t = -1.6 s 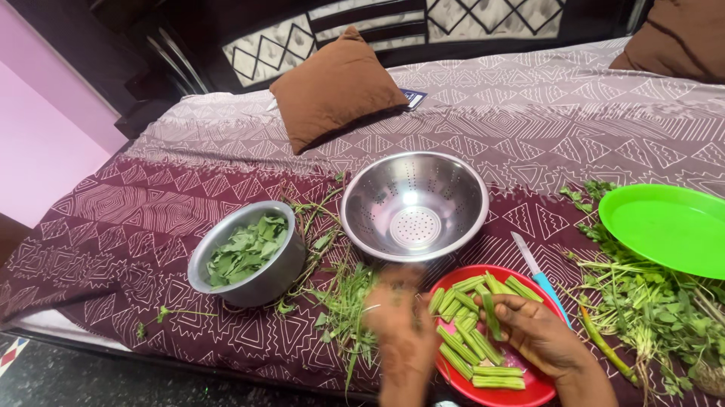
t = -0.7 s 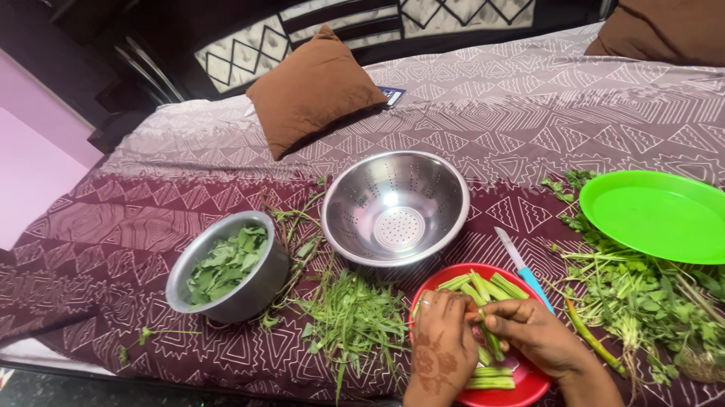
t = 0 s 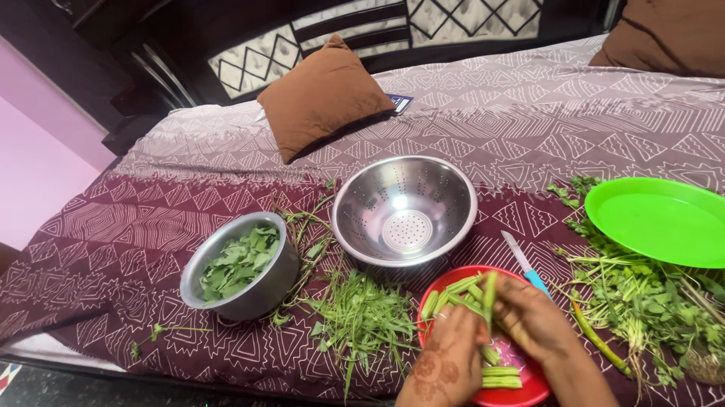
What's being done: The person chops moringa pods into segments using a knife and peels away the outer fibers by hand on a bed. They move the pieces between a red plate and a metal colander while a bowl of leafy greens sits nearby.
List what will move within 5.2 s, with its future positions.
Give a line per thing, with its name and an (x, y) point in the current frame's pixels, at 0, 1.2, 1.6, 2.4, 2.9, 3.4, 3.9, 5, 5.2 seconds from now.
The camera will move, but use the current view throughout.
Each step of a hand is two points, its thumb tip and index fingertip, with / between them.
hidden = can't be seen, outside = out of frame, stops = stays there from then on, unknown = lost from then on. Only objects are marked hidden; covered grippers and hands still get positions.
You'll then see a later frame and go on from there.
green moringa pod segment: (489, 297) (498, 292) (501, 296) (484, 330) (448, 346) (405, 347) hidden (475, 292) (461, 300)
left hand: (472, 340)/(475, 328) (489, 326)/(496, 308) (501, 331)/(497, 313) (462, 332)/(457, 326) (387, 306)/(388, 300) (377, 355)/(363, 342) (375, 370)/(368, 358) (388, 321)/(392, 309) (402, 313)/(398, 300)
right hand: (499, 284)/(485, 281) (508, 294)/(495, 268) (511, 296)/(498, 270) (490, 329)/(471, 304) (449, 357)/(433, 327) (405, 366)/(389, 335) (393, 380)/(377, 350) (482, 285)/(467, 266) (468, 294)/(454, 271)

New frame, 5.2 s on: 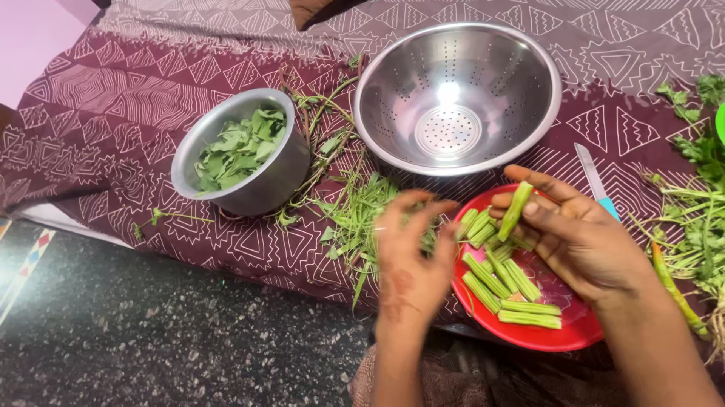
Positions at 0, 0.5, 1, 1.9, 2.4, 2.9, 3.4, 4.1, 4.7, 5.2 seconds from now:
green moringa pod segment: (515, 211) (498, 232) (499, 240) (566, 216) (570, 218) (569, 225) (548, 257) hidden hidden hidden
left hand: (441, 221)/(438, 205) (481, 222)/(475, 211) (475, 234)/(484, 206) (575, 255)/(542, 228) (547, 251)/(556, 236) (564, 247)/(548, 233) (533, 241)/(524, 222) (402, 222)/(403, 200) (512, 229)/(505, 209) (446, 206)/(450, 187)
right hand: (528, 205)/(512, 174) (507, 230)/(490, 201) (503, 236)/(493, 211) (587, 183)/(536, 142) (585, 212)/(554, 192) (581, 229)/(558, 202) (547, 259)/(529, 243) (617, 197)/(608, 190) (579, 238)/(576, 208) (555, 279)/(561, 243)

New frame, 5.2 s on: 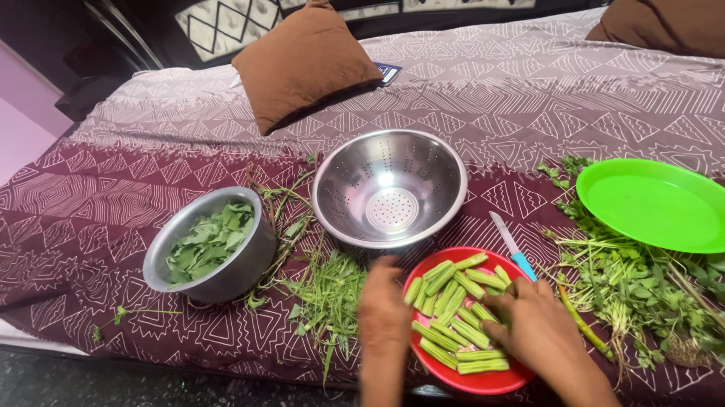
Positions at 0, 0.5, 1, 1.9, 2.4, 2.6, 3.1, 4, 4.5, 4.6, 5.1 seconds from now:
red plastic plate: (475, 320) (475, 320) (475, 320) (475, 320) (475, 320) (475, 320) (466, 306) (515, 292) (470, 298) (461, 299) (461, 299)
bunch of moringa pod segments: (459, 311) (459, 311) (459, 311) (459, 311) (459, 311) (459, 311) (459, 311) (459, 311) (459, 311) (459, 311) (496, 279)
pair of moringa pod segments: hidden hidden hidden hidden hidden hidden hidden (637, 257) (637, 257) (637, 257) (581, 242)
left hand: (391, 276)/(392, 260) (370, 294)/(343, 273) (430, 323)/(445, 289) (464, 316)/(464, 322) (388, 283)/(395, 272) (327, 294)/(319, 270) (508, 331)/(479, 288) (411, 298)/(412, 275) (444, 301)/(439, 275) (448, 305)/(441, 277) (503, 325)/(440, 263)
right hand: (486, 328)/(486, 297) (505, 294)/(495, 285) (480, 333)/(485, 316) (515, 277)/(500, 280) (533, 256)/(515, 260) (509, 275)/(506, 266) (512, 275)/(528, 266) (580, 274)/(580, 271) (539, 279)/(540, 277) (554, 277)/(549, 270) (551, 263)/(551, 237)

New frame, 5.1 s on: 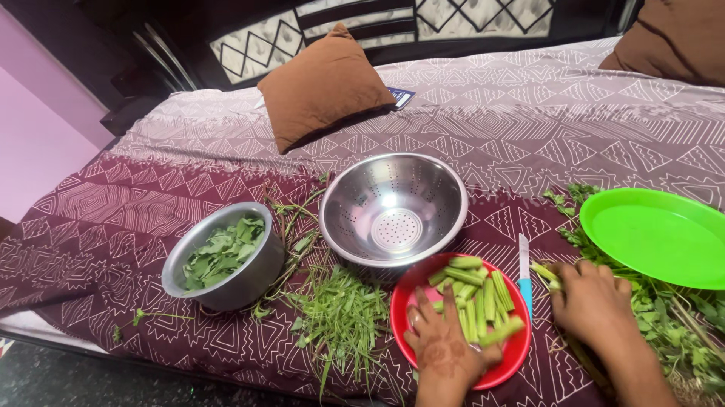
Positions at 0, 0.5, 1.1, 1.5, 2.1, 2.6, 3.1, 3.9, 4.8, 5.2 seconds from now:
red plastic plate: (460, 321) (460, 321) (460, 321) (460, 321) (460, 321) (464, 322) (463, 324) (451, 325) (460, 321) (485, 327)
bunch of moringa pod segments: (473, 305) (447, 303) (437, 309) (419, 305) (368, 315) (381, 302) (428, 295) (452, 320) (449, 328) (449, 328)
pair of moringa pod segments: (546, 275) (541, 267) (487, 260) (397, 292) hidden hidden hidden hidden hidden hidden
left hand: (499, 352)/(440, 285) (450, 313)/(437, 278) (459, 303)/(445, 277) (425, 294)/(429, 283) (379, 295)/(379, 285) (414, 300)/(399, 284) (452, 301)/(432, 277) (430, 303)/(435, 287) (389, 312)/(347, 293) (396, 316)/(359, 290)
right hand: (555, 292)/(556, 265) (562, 287)/(565, 271) (545, 268)/(553, 252) (440, 316)/(441, 301) (440, 372)/(420, 294) (509, 322)/(500, 297) (483, 287)/(504, 278) (527, 287)/(520, 273) (514, 335)/(518, 344) (544, 352)/(540, 342)

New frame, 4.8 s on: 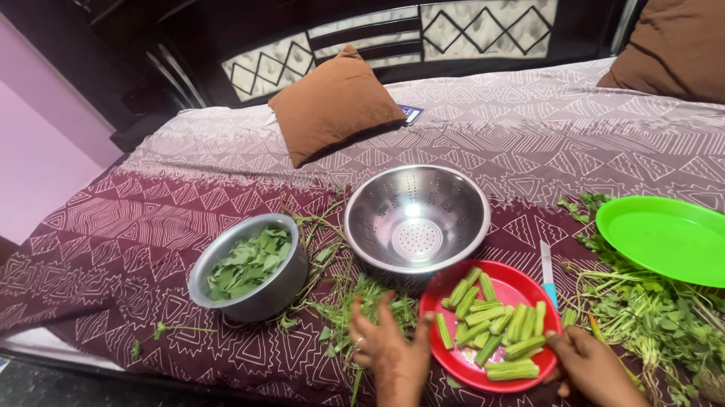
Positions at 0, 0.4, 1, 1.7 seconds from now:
red plastic plate: (489, 326) (512, 332) (348, 253) (233, 244)
left hand: (432, 312)/(386, 295) (440, 315)/(397, 292) (208, 299)/(168, 337) (223, 317)/(162, 312)
right hand: (547, 336)/(550, 346) (575, 355)/(568, 345) (407, 258)/(405, 263) (275, 240)/(288, 245)

